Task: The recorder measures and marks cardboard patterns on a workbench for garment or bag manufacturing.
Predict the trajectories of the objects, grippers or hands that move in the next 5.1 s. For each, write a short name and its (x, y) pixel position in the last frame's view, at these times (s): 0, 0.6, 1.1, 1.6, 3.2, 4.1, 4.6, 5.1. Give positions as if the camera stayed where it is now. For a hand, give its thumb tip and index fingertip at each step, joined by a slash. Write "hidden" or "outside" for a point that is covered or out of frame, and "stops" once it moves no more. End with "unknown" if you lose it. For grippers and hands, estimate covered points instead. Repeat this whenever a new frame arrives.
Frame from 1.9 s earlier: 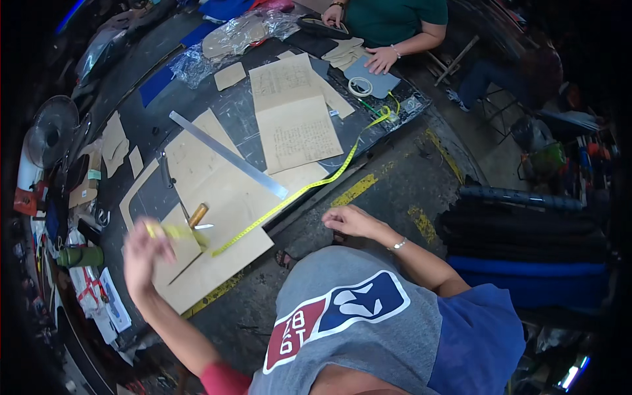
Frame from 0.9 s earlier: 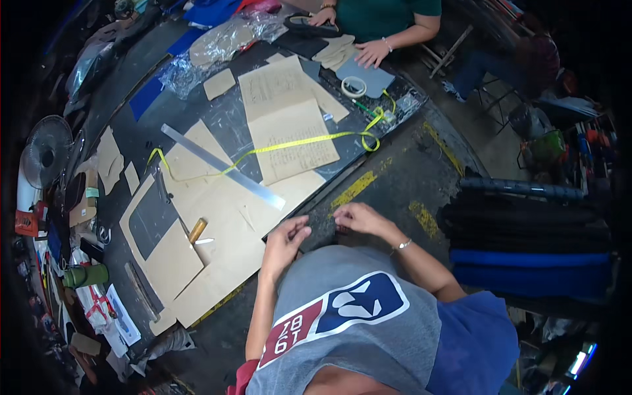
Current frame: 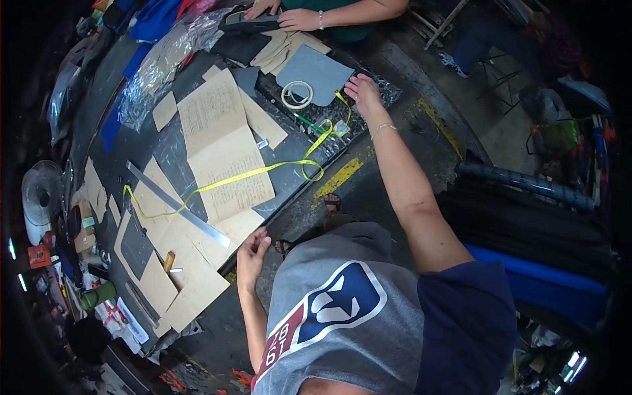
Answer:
light gray fabric panel: (314, 74) (314, 74) (314, 74) (314, 74) (309, 69) (303, 65) (260, 40) (257, 77)
left hand: (271, 238)/(266, 229) (275, 184)/(244, 171) (277, 176)/(252, 166) (276, 180)/(252, 170) (336, 89)/(333, 84) (316, 96)/(311, 89) (313, 101)/(306, 95) (304, 124)/(299, 118)
right hand: (358, 78)/(360, 75) (281, 80)/(284, 63) (232, 47)/(238, 23) (230, 93)/(229, 91) (350, 79)/(350, 78) (327, 64)/(332, 66) (280, 30)/(283, 30) (281, 77)/(285, 73)

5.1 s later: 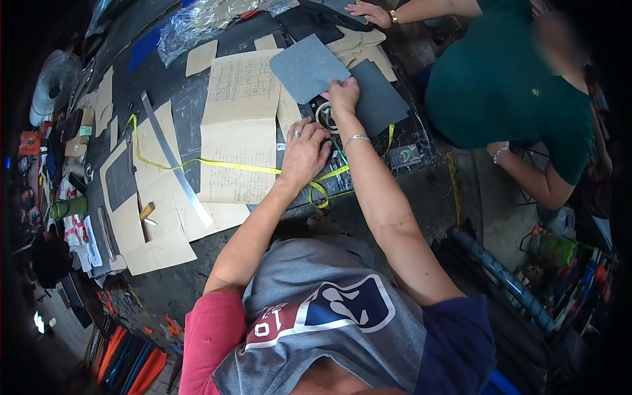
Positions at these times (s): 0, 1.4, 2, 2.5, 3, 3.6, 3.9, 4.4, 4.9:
light gray fabric panel: (309, 68) (288, 73) stops
left hand: (333, 144)/(331, 136) (217, 225)/(214, 221) (262, 222)/(248, 186) (263, 229)/(247, 190) (262, 238)/(246, 193) unknown
right hand: (333, 79)/(338, 77) (278, 215)/(276, 204) (293, 216)/(302, 195) (302, 219)/(303, 197) stops

